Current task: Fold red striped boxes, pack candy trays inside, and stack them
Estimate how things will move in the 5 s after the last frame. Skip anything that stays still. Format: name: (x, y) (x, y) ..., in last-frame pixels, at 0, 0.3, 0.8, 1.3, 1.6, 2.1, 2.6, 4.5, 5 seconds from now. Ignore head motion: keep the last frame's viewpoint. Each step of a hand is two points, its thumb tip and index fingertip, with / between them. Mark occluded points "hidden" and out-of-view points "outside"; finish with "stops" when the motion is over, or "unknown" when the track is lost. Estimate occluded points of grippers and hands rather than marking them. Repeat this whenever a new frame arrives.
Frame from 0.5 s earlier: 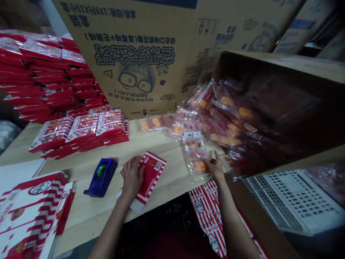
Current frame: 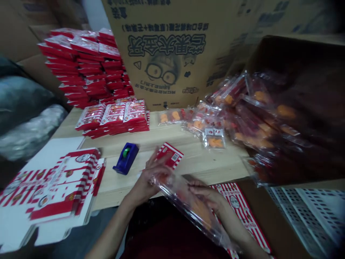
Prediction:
red striped candy box: (167, 160) (164, 163) (164, 170) (170, 176) (172, 178) (172, 179) (174, 178) (176, 181) (176, 182)
clear wrapped candy tray: (189, 205) (123, 190) (117, 204) (125, 206) (128, 199) (121, 197) (129, 191) (130, 188) (135, 187)
left hand: (170, 183)/(172, 170) (111, 198)/(110, 192) (112, 212)/(108, 207) (124, 205)/(128, 199) (130, 197)/(131, 197) (117, 197)/(118, 197) (131, 192)/(130, 190) (127, 186)/(132, 180) (134, 185)/(137, 182)
right hand: (190, 188)/(185, 188) (167, 180)/(161, 159) (167, 187)/(154, 159) (171, 196)/(157, 165) (171, 198)/(158, 169) (170, 198)/(158, 168) (172, 194)/(160, 166) (171, 194)/(160, 165) (173, 198)/(160, 168)

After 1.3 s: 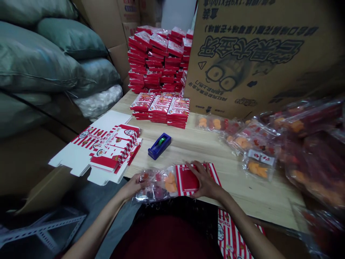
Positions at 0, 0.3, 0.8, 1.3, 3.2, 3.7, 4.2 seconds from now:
red striped candy box: (196, 179) (198, 182) (197, 183) (201, 183) (202, 186) stops
clear wrapped candy tray: (157, 184) (161, 180) (156, 176) (162, 174) (165, 171) (169, 174) (176, 172)
left hand: (154, 183)/(155, 180) (159, 180)/(159, 180) (148, 174)/(150, 174) (160, 176)/(159, 174) (159, 169)/(163, 166) (163, 171)/(167, 170) (172, 166)/(171, 163)
right hand: (192, 198)/(187, 163) (190, 199)/(185, 167) (189, 199)/(186, 166) (192, 197)/(190, 165) (192, 196)/(192, 165) (193, 200)/(189, 167) (192, 195)/(193, 165)

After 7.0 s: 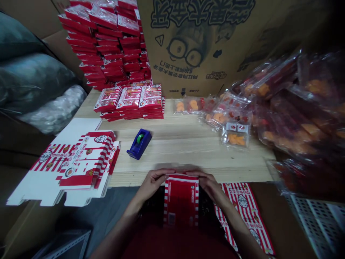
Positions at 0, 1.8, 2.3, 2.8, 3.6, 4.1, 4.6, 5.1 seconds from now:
red striped candy box: (181, 201) (182, 204) (181, 206) (187, 201) (185, 158) (182, 158) (180, 157) (175, 159)
left hand: (169, 177)/(174, 173) (173, 179)/(181, 178) (172, 191)/(178, 181) (146, 157)/(142, 149) (129, 156)/(129, 160) (173, 162)/(172, 154) (181, 156)/(170, 143) (154, 168)/(159, 155)
right hand: (196, 178)/(189, 175) (191, 179)/(185, 179) (193, 195)/(183, 180) (193, 182)/(188, 177) (191, 162)/(188, 158) (188, 166)/(183, 163) (191, 164)/(184, 155) (178, 188)/(165, 185)

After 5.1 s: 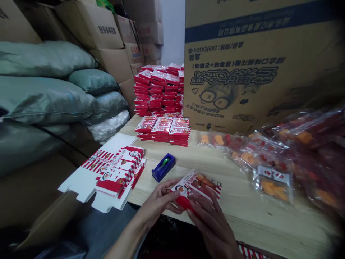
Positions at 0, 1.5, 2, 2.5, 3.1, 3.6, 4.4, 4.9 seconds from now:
red striped candy box: (197, 191) (147, 120) stops
red striped candy box: (121, 170) (115, 176) (183, 196) (192, 221) (193, 228) (204, 222) (206, 220) (201, 214)
left hand: (181, 191)/(184, 180) (119, 177)/(121, 170) (171, 192)/(170, 173) (193, 198)/(191, 178) (193, 203)/(189, 198) (190, 208)/(190, 194) (196, 208)/(203, 206) (188, 186)/(188, 177)

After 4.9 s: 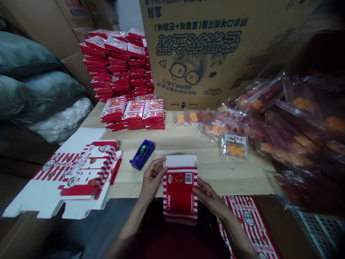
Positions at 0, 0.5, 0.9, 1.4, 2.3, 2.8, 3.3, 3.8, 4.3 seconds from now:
red striped candy box: (181, 191) (181, 199) (175, 207) (175, 211) (176, 211) (177, 215) (178, 212) (177, 218) (179, 214)
left hand: (167, 169)/(166, 160) (162, 169)/(164, 167) (161, 171)/(164, 170) (163, 180)/(162, 187) (167, 180)/(170, 173) (167, 182)/(173, 181) (173, 178)/(177, 177) (168, 196)/(174, 180) (149, 172)/(148, 162)
right hand: (194, 188)/(187, 176) (191, 180)/(191, 163) (190, 178)/(187, 170) (187, 181)/(186, 184) (185, 177)/(183, 173) (190, 182)/(184, 184) (185, 180)/(181, 177) (189, 189)/(182, 182) (187, 186)/(183, 182)

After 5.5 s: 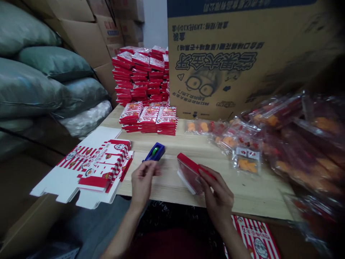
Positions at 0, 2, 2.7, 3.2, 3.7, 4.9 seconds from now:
red striped candy box: (191, 174) (186, 176) (186, 174) (187, 179) (191, 182) (192, 185)
clear wrapped candy tray: (247, 158) (247, 153) (169, 198) (127, 196) (138, 197) hidden
left hand: (156, 165)/(156, 166) (177, 165)/(176, 155) (154, 202)/(153, 197) (127, 204)/(121, 200) (136, 204)/(132, 198) unknown
right hand: (204, 181)/(199, 172) (257, 157)/(255, 156) (202, 198)/(192, 177) (187, 200)/(173, 168) (183, 201)/(178, 167) (186, 204)/(176, 172)

